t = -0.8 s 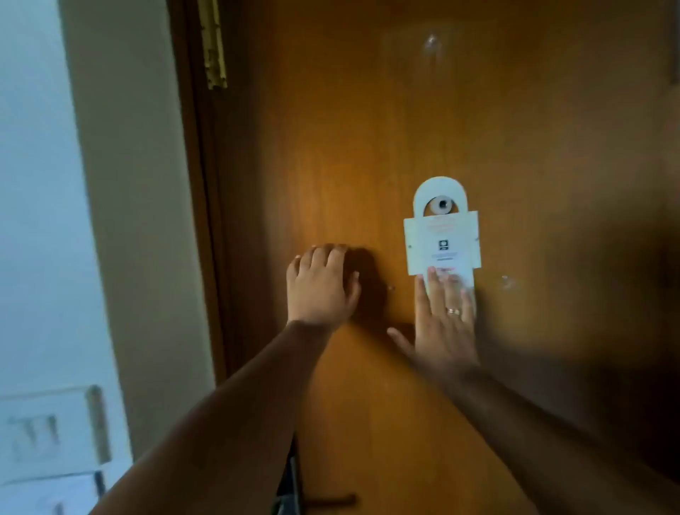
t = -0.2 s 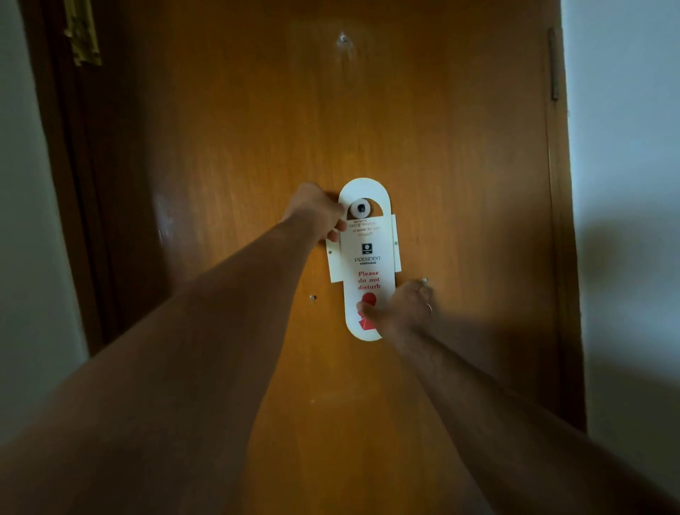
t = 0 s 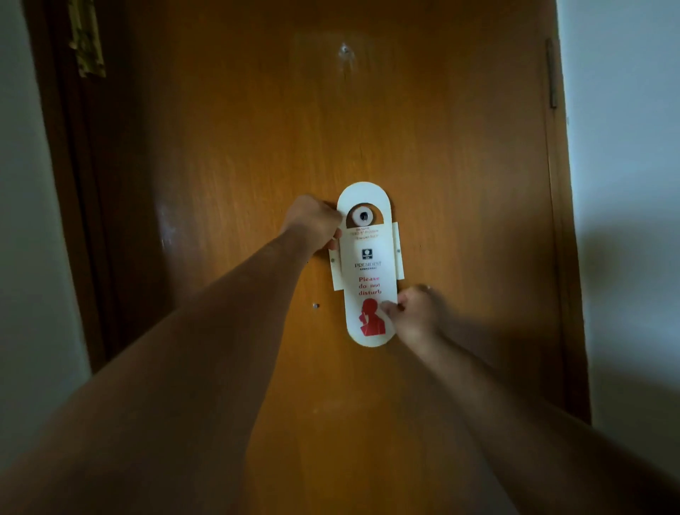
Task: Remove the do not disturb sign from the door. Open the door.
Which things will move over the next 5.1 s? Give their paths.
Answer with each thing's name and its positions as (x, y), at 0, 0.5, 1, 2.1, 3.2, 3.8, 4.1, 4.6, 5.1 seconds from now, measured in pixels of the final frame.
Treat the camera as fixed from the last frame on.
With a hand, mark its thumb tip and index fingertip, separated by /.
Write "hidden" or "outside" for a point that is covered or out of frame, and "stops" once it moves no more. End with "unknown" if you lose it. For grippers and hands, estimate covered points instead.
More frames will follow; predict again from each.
white do not disturb sign: (368, 264) (344, 282) (298, 372) (270, 440) outside hidden hidden hidden hidden
brown wooden door: (351, 345) (351, 345) (351, 345) (316, 396) (359, 486) outside outside outside outside
left hand: (335, 214)/(338, 222) (318, 277)/(314, 295) (282, 388)/(284, 393) outside outside unknown
right hand: (379, 302)/(390, 303) (375, 319)/(381, 320) (330, 412)/(333, 404) (274, 478)/(285, 454) outside unknown

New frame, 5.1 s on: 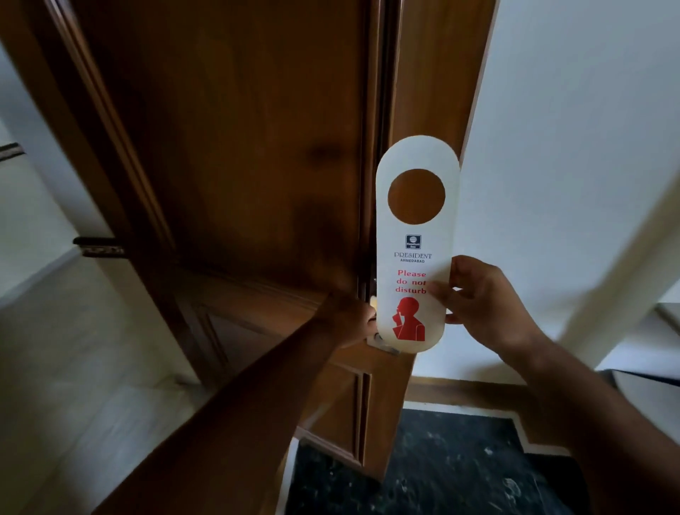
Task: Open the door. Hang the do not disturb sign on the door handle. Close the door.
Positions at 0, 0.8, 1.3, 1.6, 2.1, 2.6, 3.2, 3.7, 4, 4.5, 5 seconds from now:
white do not disturb sign: (413, 246) (352, 300) (325, 336) (351, 343) (385, 342) (390, 336) (379, 324) (373, 321) stops
brown wooden door: (276, 212) (282, 233) (282, 233) (282, 233) (282, 233) (282, 233) (282, 233) (274, 210) (274, 211) (260, 225) (222, 265)
left hand: (376, 317)/(365, 316) (328, 290)/(337, 304) (314, 315)/(328, 344) (344, 322)/(356, 346) (368, 333)/(370, 346) (370, 338)/(369, 341) (322, 291)/(324, 282) (345, 187)/(324, 133) (348, 183)/(327, 132) (318, 207)/(288, 146) (201, 267)/(160, 194)
right hand: (430, 282)/(426, 269) (361, 331)/(364, 322) (328, 352)/(323, 346) (351, 364)/(346, 349) (390, 361)/(395, 358) (397, 351)/(401, 348) (393, 322)/(391, 317) (332, 299)/(343, 295) (335, 294)/(346, 298) (316, 340)/(311, 329) (195, 467)/(177, 417)

